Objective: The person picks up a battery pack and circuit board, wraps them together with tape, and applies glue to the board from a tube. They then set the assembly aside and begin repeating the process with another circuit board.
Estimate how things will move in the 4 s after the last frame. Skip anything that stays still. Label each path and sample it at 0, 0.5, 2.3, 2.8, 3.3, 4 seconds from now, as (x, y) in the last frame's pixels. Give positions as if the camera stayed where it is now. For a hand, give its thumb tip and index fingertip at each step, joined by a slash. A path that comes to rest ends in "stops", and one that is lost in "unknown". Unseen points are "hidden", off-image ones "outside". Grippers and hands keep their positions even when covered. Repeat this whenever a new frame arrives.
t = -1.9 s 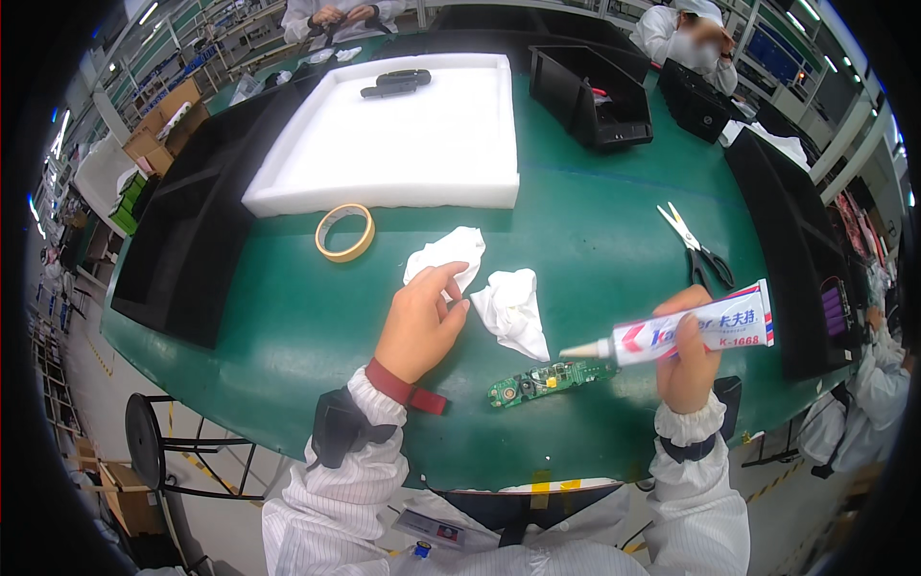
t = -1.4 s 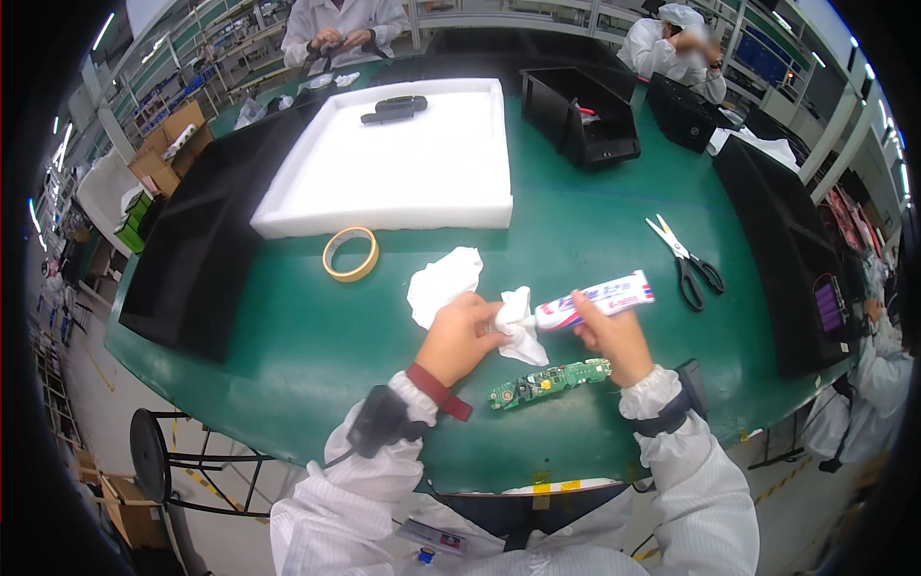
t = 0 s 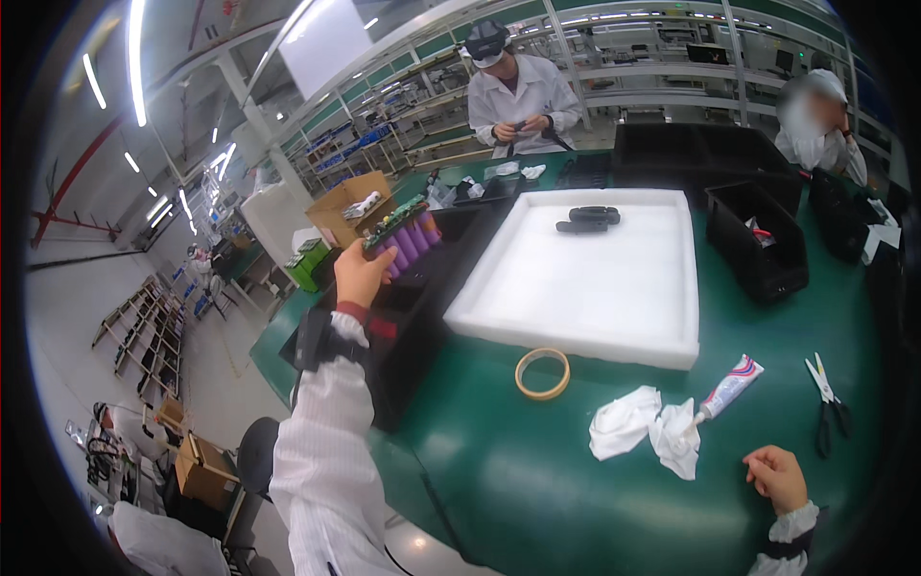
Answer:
purple battery pack with green circuit board: (401, 236) (436, 246) hidden hidden hidden (473, 304)
left hand: (392, 249)/(382, 250) (431, 257)/(420, 255) unknown
right hand: (753, 460)/(748, 462) (767, 482)/(761, 487) unknown

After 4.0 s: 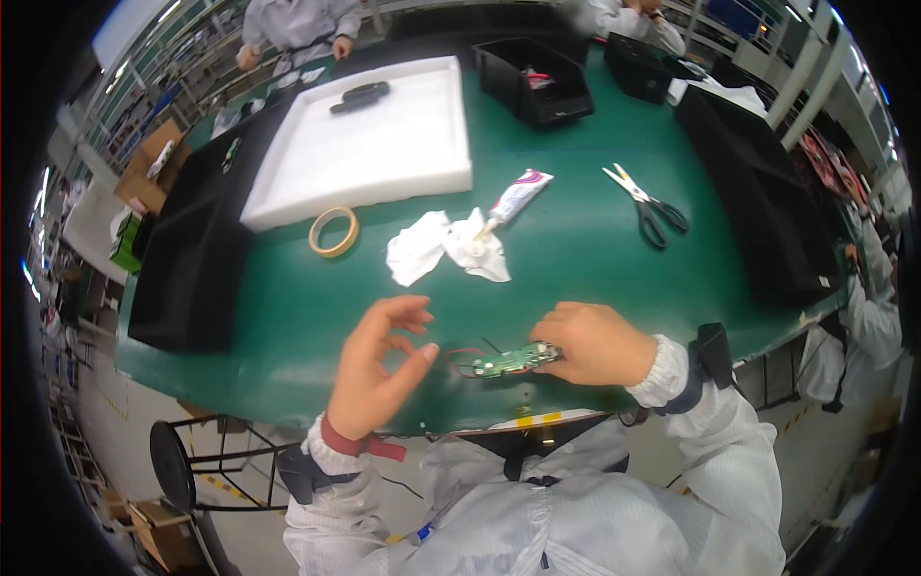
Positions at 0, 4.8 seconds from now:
purple battery pack with green circuit board: (514, 361) (539, 356)
left hand: (429, 351)/(422, 300) (516, 383)/(522, 348)
right hand: (543, 370)/(541, 346) (741, 454)/(738, 446)

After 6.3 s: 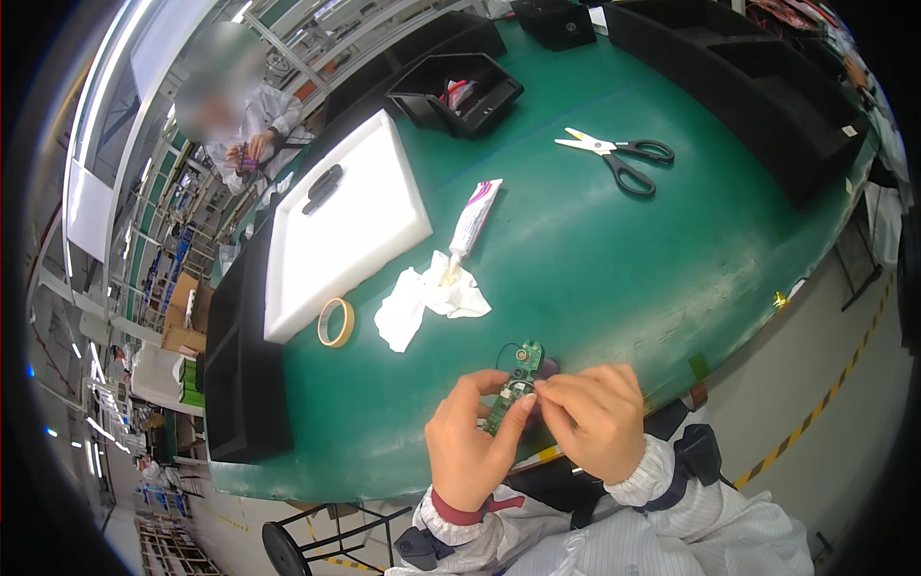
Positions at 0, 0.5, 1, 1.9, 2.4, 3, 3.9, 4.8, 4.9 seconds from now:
purple battery pack with green circuit board: (518, 390) (510, 392) (507, 394) (507, 394) (506, 384) (550, 380) stops
left hand: (529, 398)/(501, 380) (508, 391)/(485, 373) (503, 374)/(482, 370) (500, 368)/(486, 373) (496, 347)/(487, 350) (543, 337)/(536, 351) (545, 343)/(537, 354) stops
right hand: (550, 400)/(546, 387) (534, 400)/(535, 390) (530, 401)/(529, 387) (528, 405)/(526, 392) (562, 380)/(552, 361) (568, 362)/(549, 345) (568, 358)/(552, 348) (565, 362)/(556, 357) (565, 365)/(556, 358)

